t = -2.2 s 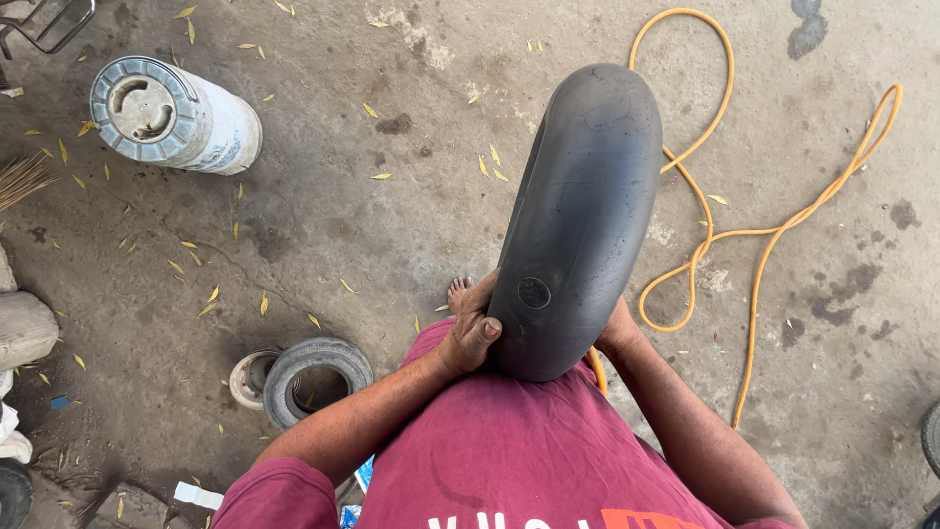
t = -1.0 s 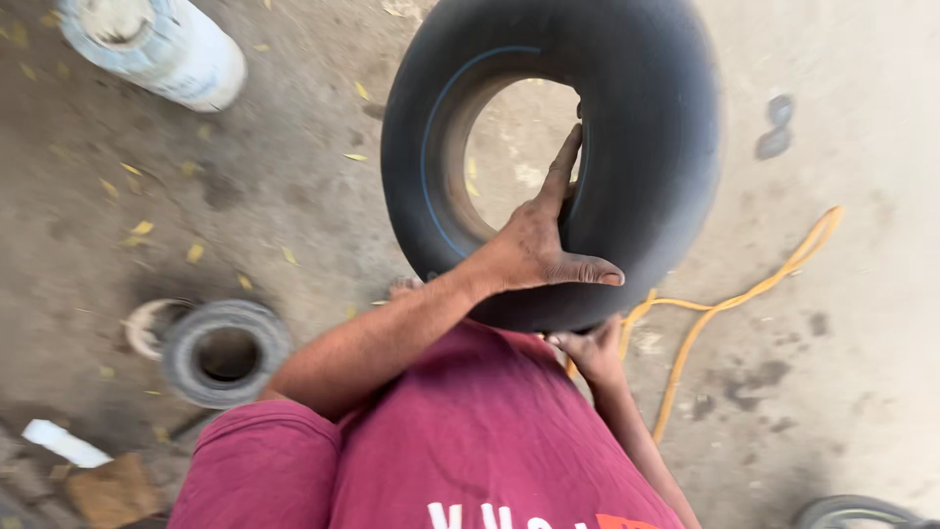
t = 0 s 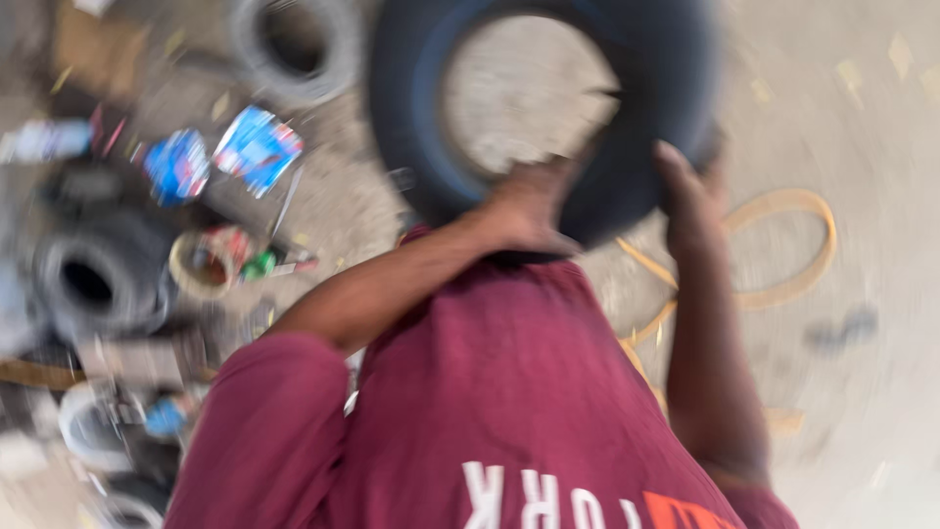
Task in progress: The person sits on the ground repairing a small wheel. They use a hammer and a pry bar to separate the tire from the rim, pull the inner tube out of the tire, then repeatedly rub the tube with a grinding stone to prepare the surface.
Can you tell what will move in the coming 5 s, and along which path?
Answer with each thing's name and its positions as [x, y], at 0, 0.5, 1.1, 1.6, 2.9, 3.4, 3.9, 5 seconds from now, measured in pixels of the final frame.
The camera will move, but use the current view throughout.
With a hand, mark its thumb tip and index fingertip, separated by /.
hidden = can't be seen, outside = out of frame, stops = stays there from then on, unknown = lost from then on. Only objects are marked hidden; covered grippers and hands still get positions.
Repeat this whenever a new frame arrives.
black rubber inner tube: [540, 100] [378, 13] [99, 63] [68, 199] [81, 270] [1, 238] [172, 69] [238, 24]
left hand: [576, 254]/[593, 131] [425, 169]/[419, 32] [129, 23]/outside [112, 165]/[4, 201] outside [30, 273]/[62, 279] [116, 119]/[178, 90] [224, 80]/[267, 56]
right hand: [666, 153]/[701, 126] [489, 27]/outside outside [103, 158]/[48, 204] [12, 259]/[52, 305] outside/[55, 275] [128, 119]/[181, 148] [187, 187]/[199, 192]

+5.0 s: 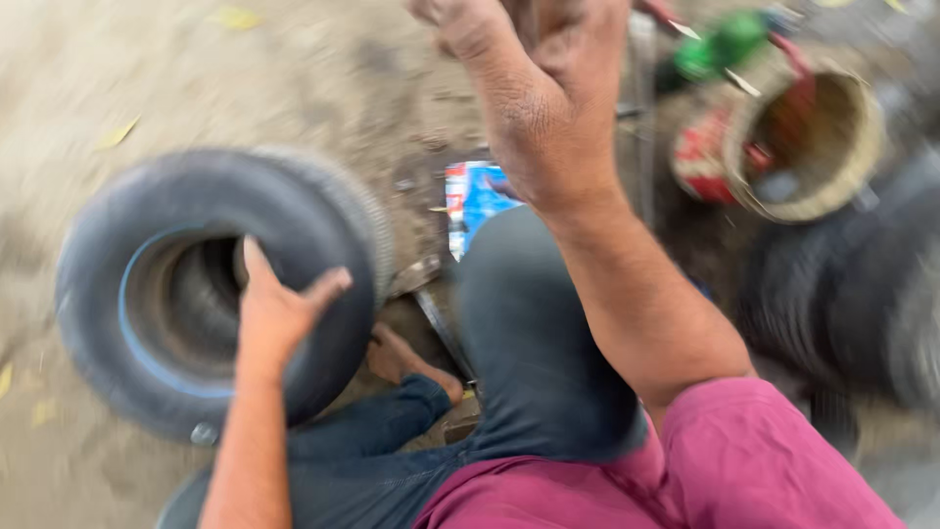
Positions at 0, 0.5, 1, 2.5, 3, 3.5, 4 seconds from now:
black rubber inner tube: [216, 294] [222, 273] [215, 265] [201, 294] stops
maroon sandpaper piece: hidden hidden hidden [769, 206] [295, 244] [226, 215] [256, 230]
gray-brown sanding block: hidden hidden hidden [769, 156] [317, 232] [262, 241] [264, 296]
red and cream tool bucket: [781, 144] [776, 158] [732, 205] [709, 238] stops
left hand: [347, 274]/[241, 232] [345, 344]/[282, 258] [325, 313]/[274, 270] [398, 321]/[367, 268] [295, 272]/[282, 272] [224, 222]/[195, 215] [254, 251]/[236, 220]
right hand: [441, 30]/[449, 7] [705, 219]/[725, 218] [691, 181]/[737, 170] [761, 199]/[748, 186] [302, 274]/[304, 219] [243, 272]/[252, 193] [186, 272]/[206, 224]

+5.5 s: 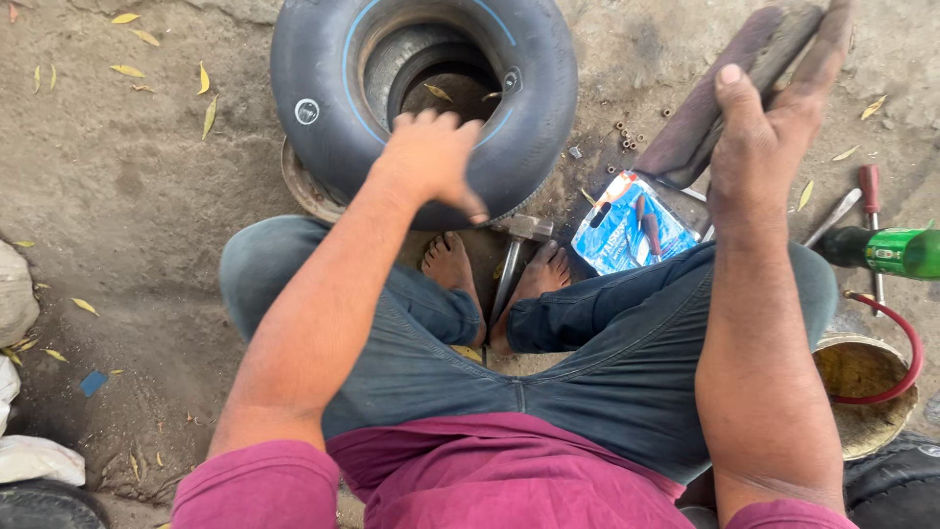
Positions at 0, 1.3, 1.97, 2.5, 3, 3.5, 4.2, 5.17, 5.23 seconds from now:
black rubber inner tube: [423, 91] [437, 180] [450, 184] [452, 182] [461, 181] [455, 175] [454, 181] [466, 186] [465, 183]
maroon sandpaper piece: [708, 96] [634, 135] [580, 125] [594, 127] [570, 132] [565, 131] [563, 132] [503, 139] [503, 138]
gray-brown sanding block: [756, 81] [677, 117] [607, 101] [630, 101] [599, 124] [594, 112] [592, 115] [529, 130] [529, 129]
left hand: [479, 224]/[471, 140] [397, 161]/[415, 41] [479, 163]/[513, 64] [482, 160]/[508, 66] [499, 51]/[495, 31] [528, 40]/[507, 60] [547, 90]/[512, 100] [527, 58]/[510, 55] [529, 59]/[512, 54]
right hand: [719, 95]/[830, 8] [649, 102]/[655, 64] [594, 99]/[621, 84] [597, 98]/[633, 71] [584, 104]/[601, 94] [576, 106]/[589, 96] [577, 108]/[588, 94] [508, 132]/[521, 115] [508, 132]/[521, 114]

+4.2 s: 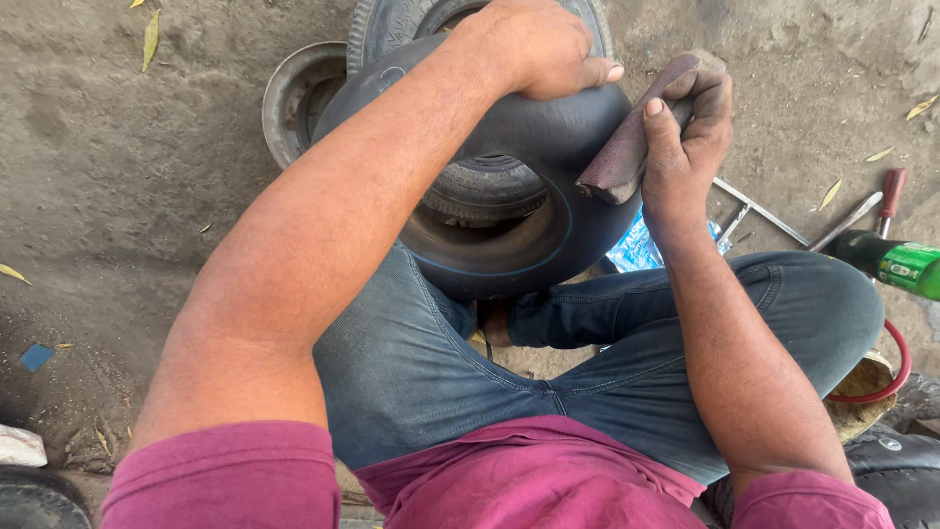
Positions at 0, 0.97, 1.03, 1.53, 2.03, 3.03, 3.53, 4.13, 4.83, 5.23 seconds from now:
black rubber inner tube: [485, 169] [489, 166] [488, 162] hidden hidden [501, 218] [499, 180] [515, 175] [504, 174] [506, 170]
maroon sandpaper piece: [632, 132] [565, 139] [566, 138] [566, 139] [571, 143] [593, 262] [602, 190] [681, 120] [664, 126] [672, 121]
gray-brown sanding block: [673, 118] [601, 134] [601, 132] [599, 135] [609, 141] [636, 259] [649, 161] [740, 105] [725, 101] [738, 101]
left hand: [616, 73]/[563, 73] [586, 18]/[561, 6] [588, 20]/[563, 6] unknown
right hand: [656, 107]/[672, 90] [571, 130]/[595, 114] [572, 129]/[596, 113] [570, 129]/[593, 111] [581, 132]/[603, 115] [602, 260]/[624, 249] [634, 155]/[658, 127] [681, 101]/[724, 99] [669, 100]/[719, 92] [682, 102]/[729, 86]

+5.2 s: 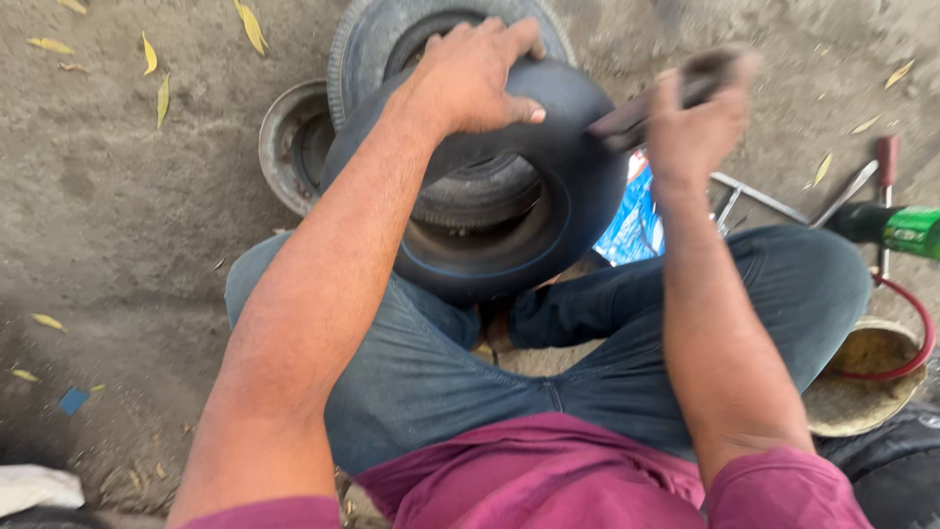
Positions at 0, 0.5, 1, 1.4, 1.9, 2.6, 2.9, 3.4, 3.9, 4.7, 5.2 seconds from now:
maroon sandpaper piece: [634, 113] [590, 149] [536, 168] [569, 147] [665, 101] [671, 89] [605, 112] [572, 156] [533, 179] [629, 117] [549, 180]
gray-brown sanding block: [693, 85] [644, 129] [576, 143] [622, 117] [716, 90] [721, 75] [652, 88] [630, 124] [577, 143] [683, 102] [601, 156]
left hand: [534, 120]/[531, 55] [530, 120]/[533, 55] [529, 116]/[531, 53] [532, 115]/[532, 51] [528, 116]/[529, 50] [524, 127]/[531, 53] [521, 122]/[527, 51] [521, 131]/[530, 52] [516, 124]/[526, 51] stops
right hand: [639, 94]/[684, 73] [624, 104]/[666, 84] [582, 127]/[619, 101] [598, 112]/[629, 96] [646, 87]/[687, 71] [652, 70]/[685, 64] [613, 84]/[640, 73] [615, 96]/[649, 83] [583, 120]/[629, 106] [643, 96]/[662, 98] [606, 129]/[652, 114]

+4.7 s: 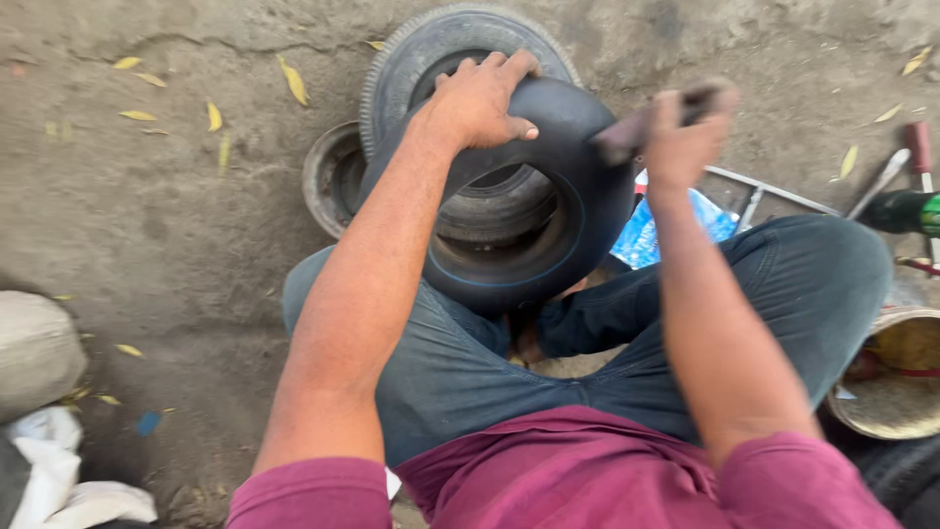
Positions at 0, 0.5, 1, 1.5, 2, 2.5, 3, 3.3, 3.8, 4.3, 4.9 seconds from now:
black rubber inner tube: [502, 194] [496, 193] [492, 194] [498, 194] [496, 196] [507, 197] [505, 195] [507, 198] [500, 199] [504, 196] [521, 217]
maroon sandpaper piece: [639, 126] [566, 190] [562, 181] [659, 125] [548, 195] [637, 116] [607, 149] [670, 113] [551, 185] [634, 119] [678, 137]
gray-brown sanding block: [690, 107] [614, 163] [605, 154] [710, 109] [576, 161] [688, 91] [654, 119] [722, 98] [582, 155] [684, 91] [735, 112]
left hand: [528, 138]/[531, 74] [525, 137]/[528, 75] [529, 140]/[531, 76] [531, 138]/[535, 71] [532, 144]/[536, 77] [530, 150]/[535, 80] [533, 147]/[536, 78] [531, 148]/[534, 79] [527, 159]/[538, 77] [522, 159]/[537, 77] [532, 191]/[562, 108]
right hand: [650, 105]/[670, 105] [617, 138]/[660, 120] [599, 144]/[624, 133] [649, 108]/[684, 100] [603, 124]/[632, 98] [649, 89]/[674, 81] [634, 106]/[657, 100] [661, 88]/[685, 91] [601, 121]/[631, 113] [638, 92]/[673, 87] [705, 93]/[725, 92]

